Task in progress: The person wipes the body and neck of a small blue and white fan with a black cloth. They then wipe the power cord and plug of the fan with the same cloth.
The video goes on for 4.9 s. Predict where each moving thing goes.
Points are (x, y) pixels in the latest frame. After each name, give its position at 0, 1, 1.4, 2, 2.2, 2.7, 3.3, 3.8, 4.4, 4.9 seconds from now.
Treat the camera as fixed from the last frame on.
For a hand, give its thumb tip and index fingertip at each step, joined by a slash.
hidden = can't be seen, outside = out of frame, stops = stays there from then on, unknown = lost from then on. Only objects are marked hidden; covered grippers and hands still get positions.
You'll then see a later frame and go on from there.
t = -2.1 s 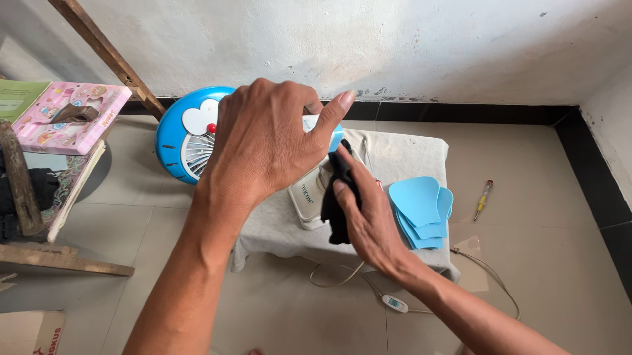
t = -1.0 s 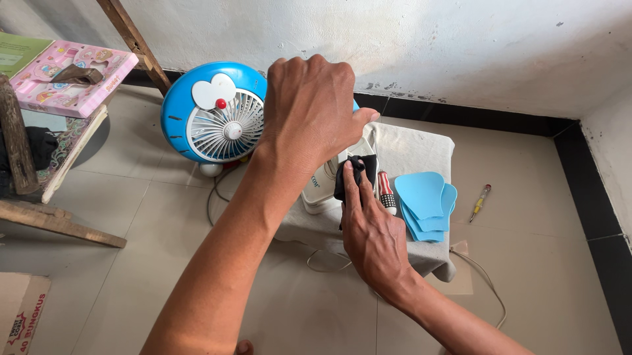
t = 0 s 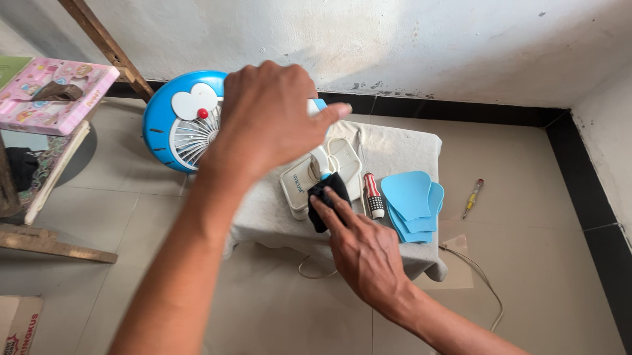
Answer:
small blue and white fan: (316, 150) (309, 139) stops
black cloth: (328, 199) (331, 198) (311, 209) (318, 194) (305, 178) (307, 189) (311, 191) (358, 172) (350, 180) (338, 198)
left hand: (342, 112)/(293, 115) (298, 164)/(301, 157) (293, 170)/(298, 158) (286, 169)/(291, 161) stops
right hand: (342, 235)/(317, 195) (345, 230)/(321, 199) (320, 243)/(299, 216) (329, 225)/(307, 199) (304, 205)/(291, 186) (313, 223)/(292, 195) (327, 231)/(296, 195) (365, 197)/(344, 175) (358, 206)/(337, 186) (352, 230)/(324, 203)

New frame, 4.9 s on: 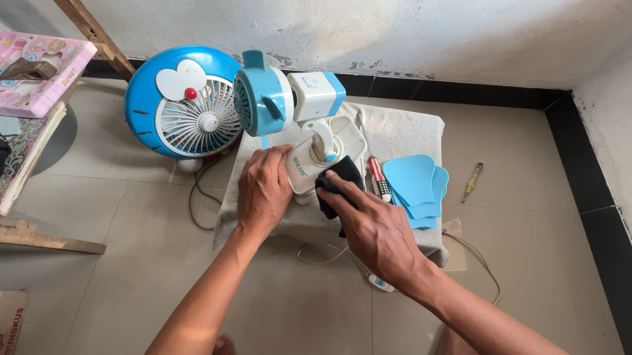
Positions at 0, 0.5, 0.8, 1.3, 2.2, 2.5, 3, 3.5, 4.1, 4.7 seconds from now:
small blue and white fan: (307, 119) (311, 117) (311, 118) (311, 119) (309, 120) (306, 119) (305, 134) (291, 135) (284, 144) (283, 141)
black cloth: (339, 184) (359, 160) (354, 168) (358, 160) (339, 183) (358, 156) (352, 167) (344, 168) (344, 173) (348, 163)
left hand: (284, 156)/(289, 148) (323, 174)/(298, 138) (328, 182)/(298, 135) (330, 185)/(296, 135) (323, 189)/(298, 135) (328, 187)/(296, 138) (329, 189)/(298, 138) (324, 191)/(295, 146) (320, 194)/(292, 152) (315, 194)/(286, 150)
right hand: (354, 217)/(324, 190) (361, 188)/(344, 163) (358, 198)/(337, 172) (360, 186)/(343, 166) (349, 216)/(322, 189) (361, 186)/(346, 165) (357, 199)/(337, 175) (355, 206)/(332, 178) (355, 204)/(332, 184) (357, 201)/(335, 174)

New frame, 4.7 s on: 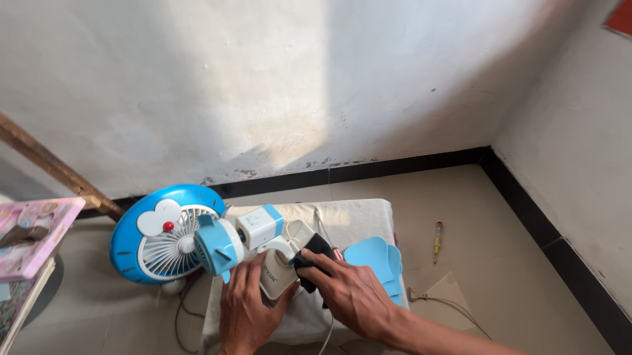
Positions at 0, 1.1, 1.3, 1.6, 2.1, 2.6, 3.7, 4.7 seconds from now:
black cloth: (313, 257) (309, 260) (315, 251) (309, 263) (311, 257) (312, 236) (310, 252) (311, 249)
right hand: (328, 290)/(303, 270) (320, 292)/(297, 271) (323, 278)/(306, 264) (317, 294)/(297, 274) (315, 286)/(301, 268) (317, 263)/(303, 246) (317, 279)/(299, 261) (315, 276)/(302, 261)

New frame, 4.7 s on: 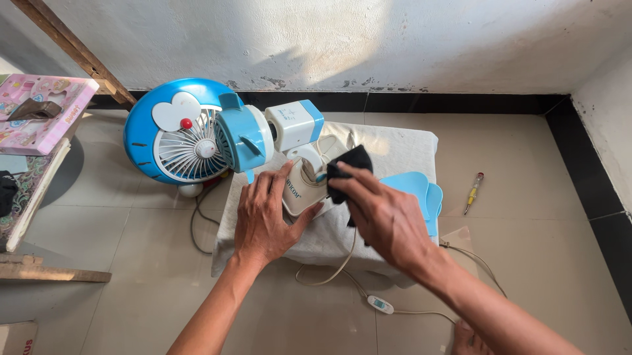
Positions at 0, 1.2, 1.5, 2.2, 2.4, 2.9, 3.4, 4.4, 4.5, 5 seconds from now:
small blue and white fan: (287, 147) (289, 148) (291, 147) (268, 150) (256, 144) (265, 140) stops
black cloth: (349, 170) (358, 188) (354, 190) (349, 203) (351, 202) (345, 190) (338, 193) (340, 198) (343, 189) (340, 196)
left hand: (321, 207)/(287, 162) (316, 209)/(288, 161) (314, 210)/(288, 161) (282, 216)/(273, 165) (272, 217)/(265, 168) (308, 166)/(297, 165) stops
right hand: (348, 200)/(336, 181) (362, 206)/(352, 190) (353, 217)/(342, 196) (350, 229)/(340, 209) (354, 226)/(343, 204) (348, 216)/(333, 196) (340, 224)/(323, 199) (348, 231)/(326, 198) (345, 218)/(331, 195) (347, 229)/(327, 198)

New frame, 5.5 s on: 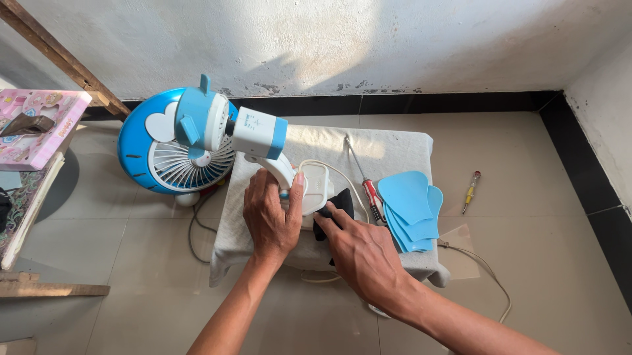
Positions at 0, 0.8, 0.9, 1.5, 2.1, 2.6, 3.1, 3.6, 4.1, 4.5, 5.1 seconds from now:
black cloth: (336, 208) (337, 197) (336, 198) (340, 188) (336, 202) (340, 184) (336, 203) (336, 207) (339, 182) (328, 180) (324, 193)
right hand: (341, 244)/(323, 213) (342, 235)/(327, 204) (343, 237)/(328, 205) (339, 223)/(328, 199) (342, 239)/(325, 204) (342, 218)/(331, 197) (352, 233)/(325, 209) (347, 244)/(324, 213) (349, 221)/(327, 191) (342, 223)/(313, 185) (339, 234)/(309, 204)

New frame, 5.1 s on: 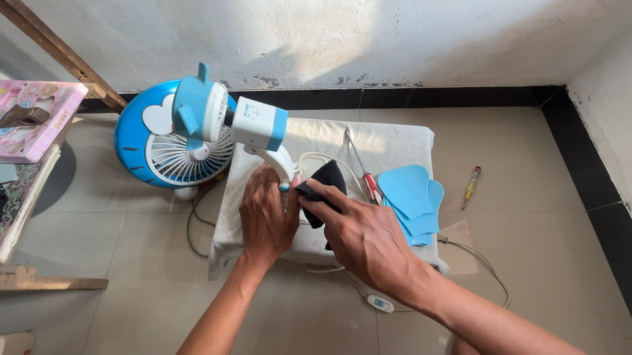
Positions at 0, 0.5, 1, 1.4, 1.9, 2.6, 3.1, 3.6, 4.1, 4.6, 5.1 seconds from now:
black cloth: (324, 187) (325, 179) (327, 169) (323, 187) (328, 165) (329, 170) (324, 184) (328, 174) (323, 186) stops
right hand: (339, 229)/(308, 198) (336, 223)/(310, 190) (336, 205)/(313, 180) (330, 231)/(305, 197) (333, 202)/(312, 171) (335, 212)/(313, 177) (332, 230)/(305, 192) (331, 220)/(310, 180) (330, 231)/(305, 192) stops

